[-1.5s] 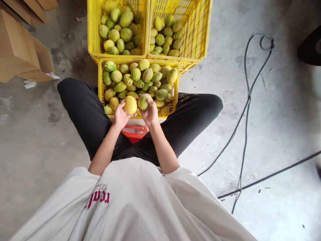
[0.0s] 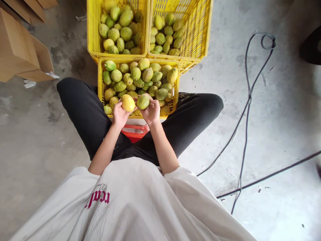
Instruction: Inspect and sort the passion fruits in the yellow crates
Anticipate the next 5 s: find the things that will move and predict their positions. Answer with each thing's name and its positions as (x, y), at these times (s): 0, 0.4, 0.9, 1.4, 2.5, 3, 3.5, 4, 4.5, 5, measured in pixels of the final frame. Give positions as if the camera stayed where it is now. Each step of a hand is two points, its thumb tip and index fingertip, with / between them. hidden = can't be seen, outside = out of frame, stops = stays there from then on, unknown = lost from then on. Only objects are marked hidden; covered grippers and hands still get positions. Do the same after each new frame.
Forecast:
smooth yellow fruit: (128, 103) (130, 105) (129, 104) (129, 107) hidden (139, 92) (154, 19) stops
green fruit: (143, 102) (143, 105) (145, 102) (145, 104) hidden (101, 5) stops
left hand: (121, 100)/(125, 95) (130, 100)/(127, 98) (123, 99)/(127, 97) (127, 94)/(128, 98) unknown
right hand: (148, 97)/(147, 95) (143, 96)/(146, 97) (150, 93)/(147, 96) (148, 91)/(146, 95) (141, 95)/(137, 95) unknown

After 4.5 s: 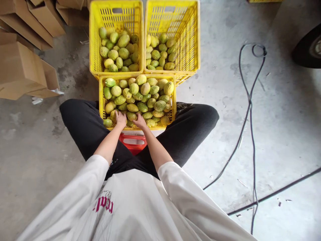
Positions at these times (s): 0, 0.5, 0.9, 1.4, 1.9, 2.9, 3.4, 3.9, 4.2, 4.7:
large bumpy yellow fruit: hidden (127, 120) (125, 108) (123, 125) (119, 122) (119, 121) (127, 133) (119, 131) (124, 125) (123, 128)
wrinkled scarred yellow fruit: hidden hidden hidden hidden (139, 111) (144, 121) (149, 128) (146, 128) (148, 128) (149, 127)
left hand: (125, 125)/(126, 116) (129, 127)/(128, 114) (125, 119)/(128, 103) (130, 133)/(119, 116) (119, 119)/(114, 113) (113, 112)/(118, 113) (121, 126)/(125, 124) (115, 123)/(121, 122) (117, 120)/(125, 117) (115, 119)/(123, 115)
right hand: (133, 121)/(135, 114) (136, 115)/(135, 109) (132, 113)/(133, 103) (132, 112)/(134, 106) (132, 112)/(138, 107) (144, 116)/(143, 112) (153, 123)/(147, 122) (145, 121)/(142, 122) (149, 120)/(145, 121) (150, 121)/(146, 119)

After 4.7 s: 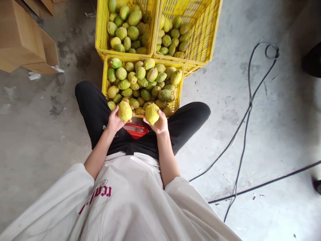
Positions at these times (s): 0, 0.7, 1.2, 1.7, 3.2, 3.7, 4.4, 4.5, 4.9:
wrinkled scarred yellow fruit: (152, 114) (149, 110) (150, 111) (150, 112) (154, 108) (154, 109) (152, 106) (153, 106) (155, 110)
left hand: (118, 102)/(127, 99) (119, 101)/(125, 101) (126, 104)/(126, 103) (124, 104)/(129, 103) (124, 102)/(128, 102) (125, 103)/(129, 103) (122, 105)/(128, 102) (123, 105)/(129, 101) (126, 104)/(128, 103)
right hand: (154, 107)/(150, 105) (153, 108)/(150, 103) (152, 107)/(152, 104) (152, 108)/(151, 103) (155, 101)/(152, 103) (163, 98)/(149, 109) (158, 103)/(153, 100) (157, 103)/(154, 101) (156, 103)/(152, 103)

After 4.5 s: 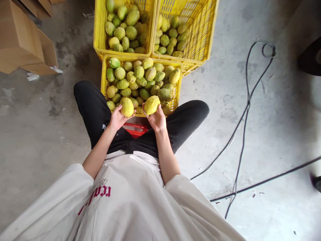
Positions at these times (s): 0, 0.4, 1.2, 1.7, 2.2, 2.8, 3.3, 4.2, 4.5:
right hand: (156, 102)/(152, 100) (155, 102)/(151, 102) (153, 104)/(152, 102) (156, 103)/(152, 96) (153, 112)/(154, 95) (149, 112)/(153, 96) (148, 111)/(154, 96) (152, 110)/(153, 99) (149, 111)/(149, 101)

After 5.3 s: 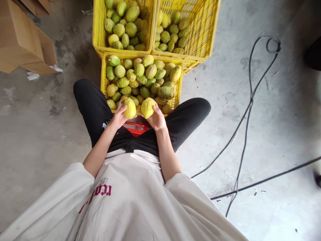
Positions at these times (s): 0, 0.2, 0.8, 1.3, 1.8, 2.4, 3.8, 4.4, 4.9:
left hand: (127, 104)/(126, 97) (128, 104)/(127, 97) (128, 105)/(128, 98) (132, 106)/(131, 100) (128, 105)/(128, 100) (129, 106)/(132, 101) (127, 105)/(130, 100) (127, 102)/(127, 99) (126, 104)/(126, 99)

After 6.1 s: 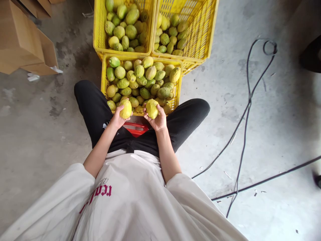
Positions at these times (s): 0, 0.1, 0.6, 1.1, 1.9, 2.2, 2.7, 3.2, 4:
right hand: (155, 101)/(149, 102) (156, 101)/(151, 101) (152, 104)/(149, 102) (154, 106)/(151, 101) (148, 107)/(149, 103) (149, 107)/(150, 103) (158, 104)/(155, 102) (161, 101)/(155, 100) (157, 103)/(155, 100)

